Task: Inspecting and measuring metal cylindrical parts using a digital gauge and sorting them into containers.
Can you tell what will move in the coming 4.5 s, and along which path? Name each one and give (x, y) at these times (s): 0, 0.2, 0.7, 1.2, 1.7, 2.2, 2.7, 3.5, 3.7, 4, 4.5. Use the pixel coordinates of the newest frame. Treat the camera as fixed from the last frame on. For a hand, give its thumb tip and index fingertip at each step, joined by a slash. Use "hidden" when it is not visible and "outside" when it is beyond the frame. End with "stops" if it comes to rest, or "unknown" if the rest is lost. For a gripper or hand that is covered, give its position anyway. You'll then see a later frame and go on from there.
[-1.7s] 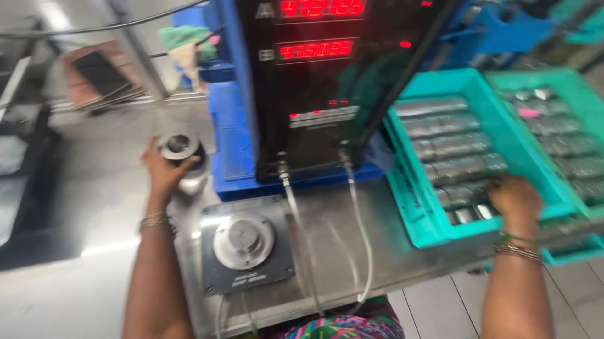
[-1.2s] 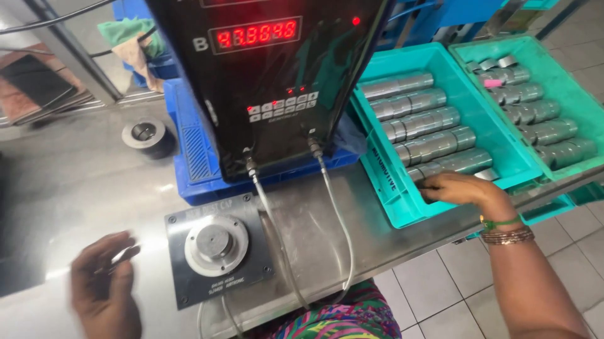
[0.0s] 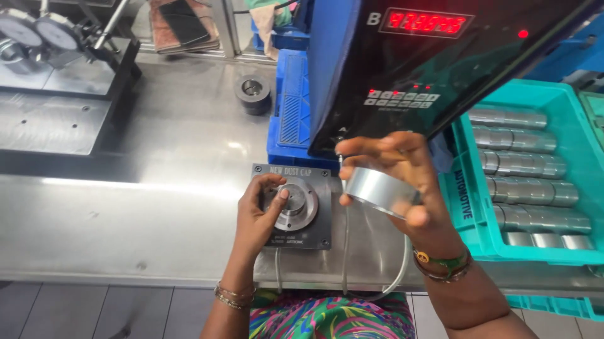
silver metal dust cap: (380, 191) (304, 199) (289, 198) (293, 204) (293, 202) (292, 201) (246, 191) (115, 209) stops
silver metal dust cap: hidden hidden hidden (511, 244) (530, 229) (425, 180) (289, 200) (297, 201) stops
left hand: (286, 191)/(281, 179) (283, 190)/(279, 177) (271, 188)/(268, 167) (309, 229)/(300, 179) (311, 227)/(289, 176) (311, 220)/(291, 181) (220, 196)/(242, 180) (202, 198)/(186, 179) (305, 211)/(282, 179) (292, 231)/(274, 179) (317, 222)/(297, 183)
right hand: (417, 217)/(382, 153) (294, 217)/(300, 171) (328, 217)/(334, 177) (515, 230)/(516, 225) (529, 247)/(532, 243) (452, 171)/(432, 166) (271, 213)/(277, 174) (522, 234)/(532, 234) (505, 237)/(508, 235) (530, 235)/(539, 228) (530, 251)/(542, 246)

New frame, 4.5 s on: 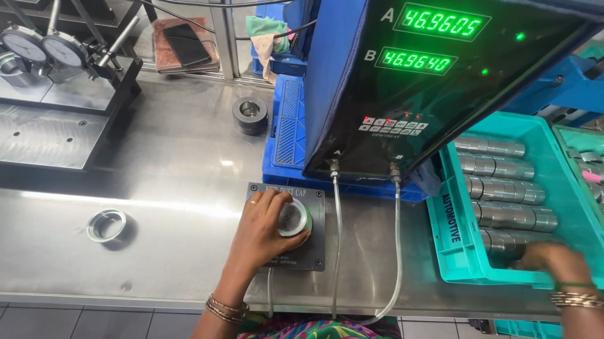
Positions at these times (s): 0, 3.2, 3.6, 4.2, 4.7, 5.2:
silver metal dust cap: (290, 217) (140, 223) stops
silver metal dust cap: hidden (299, 207) (294, 209) (289, 216) (214, 190) (162, 195)
silver metal dust cap: hidden hidden (584, 207) (466, 200) (286, 206) (284, 211)
left hand: (307, 235)/(289, 197) (311, 232)/(297, 187) (304, 232)/(295, 190) (304, 236)/(290, 192) (240, 197)/(213, 205) (219, 173)/(199, 160)
right hand: (514, 267)/(526, 263) (543, 259)/(575, 226) (559, 215)/(562, 204) (483, 192)/(469, 183) (275, 225)/(284, 180) (309, 234)/(320, 183)

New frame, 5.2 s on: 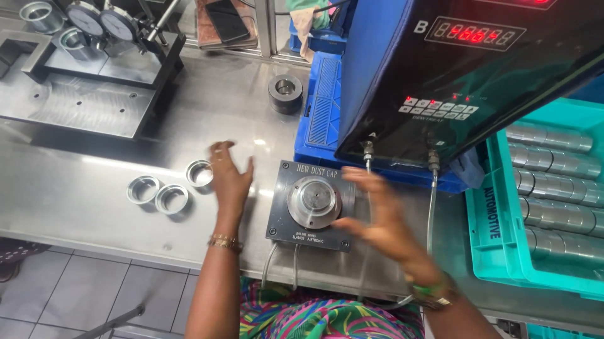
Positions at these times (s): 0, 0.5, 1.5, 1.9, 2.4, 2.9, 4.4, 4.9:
thick steel master ring: (285, 89) (289, 81) (292, 70) stops
silver metal dust cap: (316, 198) (316, 198) (320, 200) (318, 196) (321, 203) (317, 206) (190, 189) (172, 190)
left hand: (252, 158)/(234, 144) (292, 107)/(272, 84) (326, 217)/(309, 180) (318, 220)/(315, 171) (336, 222)/(320, 181) (333, 227)/(315, 178) (216, 191)/(192, 172) (332, 219)/(318, 179)
right hand: (340, 225)/(354, 174) (571, 255)/(575, 258) (547, 238)/(569, 235) outside outside (599, 247)/outside (559, 212)/(568, 212) (585, 234)/(579, 252)

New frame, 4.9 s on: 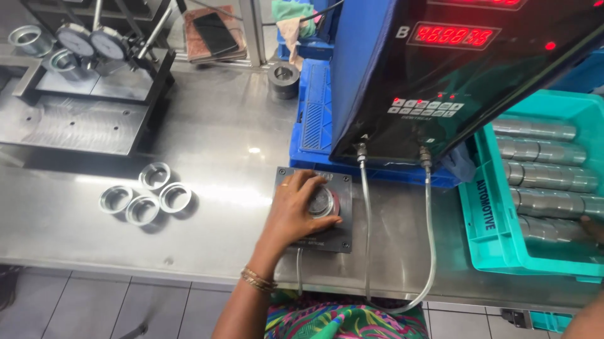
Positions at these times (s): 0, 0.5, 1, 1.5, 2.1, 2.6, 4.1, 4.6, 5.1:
silver metal dust cap: (318, 201) (319, 204) (322, 192) (219, 209) (178, 182) stops
silver metal dust cap: hidden outside (415, 201) (306, 206) (312, 208) (316, 206) (194, 200) (199, 205) (199, 205)
left hand: (336, 217)/(319, 179) (330, 234)/(310, 182) (336, 211)/(313, 195) (241, 210)/(217, 210) (239, 189)/(223, 177) (318, 233)/(304, 188) (221, 209)/(199, 201) (340, 228)/(327, 191) (337, 237)/(323, 188)
right hand: (576, 215)/(571, 232) outside (417, 205)/(425, 188) (296, 220)/(305, 199) (592, 224)/outside (565, 230)/(590, 251) (377, 202)/(392, 182) (550, 221)/(575, 231) (567, 218)/(592, 232)

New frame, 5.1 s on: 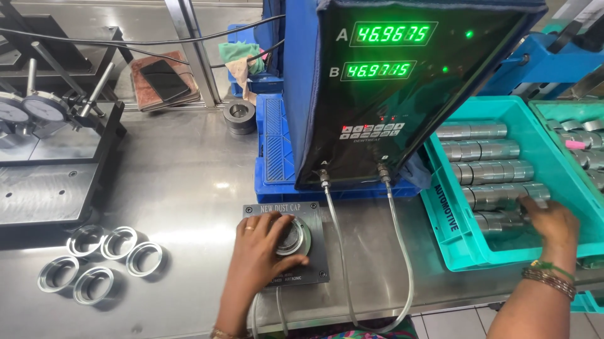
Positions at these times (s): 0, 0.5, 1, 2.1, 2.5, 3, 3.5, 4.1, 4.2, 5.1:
silver metal dust cap: (289, 236) (256, 225) (171, 255) (122, 246) stops
silver metal dust cap: (535, 202) (457, 207) (258, 245) (278, 240) (277, 244) (206, 231) (167, 260) (98, 248) stops
silver metal dust cap: hidden hidden hidden hidden (526, 209) (290, 235) (281, 238) (284, 237) (284, 241) (258, 226)
left hand: (305, 262)/(284, 216) (285, 234)/(255, 235) (201, 251)/(178, 247) (281, 264)/(262, 220) (305, 259)/(284, 217) (243, 233)/(214, 237) (195, 260)/(164, 256) (290, 246)/(268, 220) (306, 256)/(286, 219) (286, 242)/(258, 236)
right hand: (517, 202)/(540, 211) (477, 196)/(472, 191) (259, 255)/(266, 236) (497, 210)/(518, 224) (512, 202)/(518, 208) (283, 251)/(296, 235) (360, 208)/(368, 188) (486, 213)/(507, 222) (482, 211)/(501, 228) (337, 227)/(342, 210)

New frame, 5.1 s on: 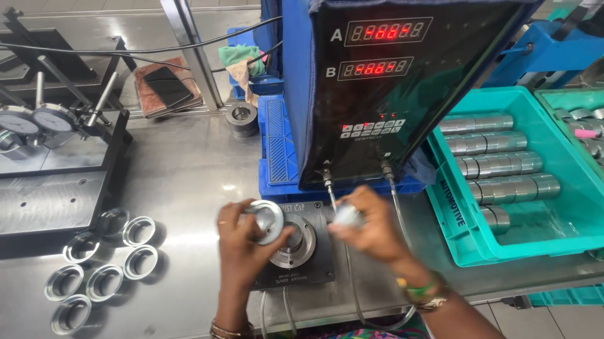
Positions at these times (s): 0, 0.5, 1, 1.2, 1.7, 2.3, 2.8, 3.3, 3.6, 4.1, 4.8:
silver metal dust cap: (264, 221) (182, 257) (137, 260) stops
silver metal dust cap: (347, 218) (292, 234) (288, 241) (296, 237) (291, 237) (221, 219) (177, 261) (154, 252) stops
silver metal dust cap: hidden hidden hidden hidden (512, 195) (288, 231) (293, 236) (292, 236) (288, 236) (291, 230) (206, 250)
silver metal dust cap: hidden hidden hidden hidden hidden (484, 218) (490, 209) (494, 204) (496, 202) (413, 201) (287, 236)
left hand: (293, 239)/(265, 234) (208, 259)/(182, 266) (204, 241)/(190, 237) (305, 247)/(285, 217) (304, 261)/(280, 214) (255, 226)/(227, 231) (204, 258)/(175, 258) (296, 245)/(276, 219) (290, 265)/(273, 215) (308, 250)/(289, 217) (222, 251)/(197, 258)
right hand: (343, 222)/(348, 205) (295, 250)/(298, 218) (491, 207)/(511, 208) (484, 206)/(503, 217) (501, 185)/(499, 187) (277, 255)/(288, 234) (423, 186)/(438, 172) (481, 206)/(493, 216) (483, 202)/(500, 209) (410, 200)/(408, 191) (315, 241)/(320, 214)

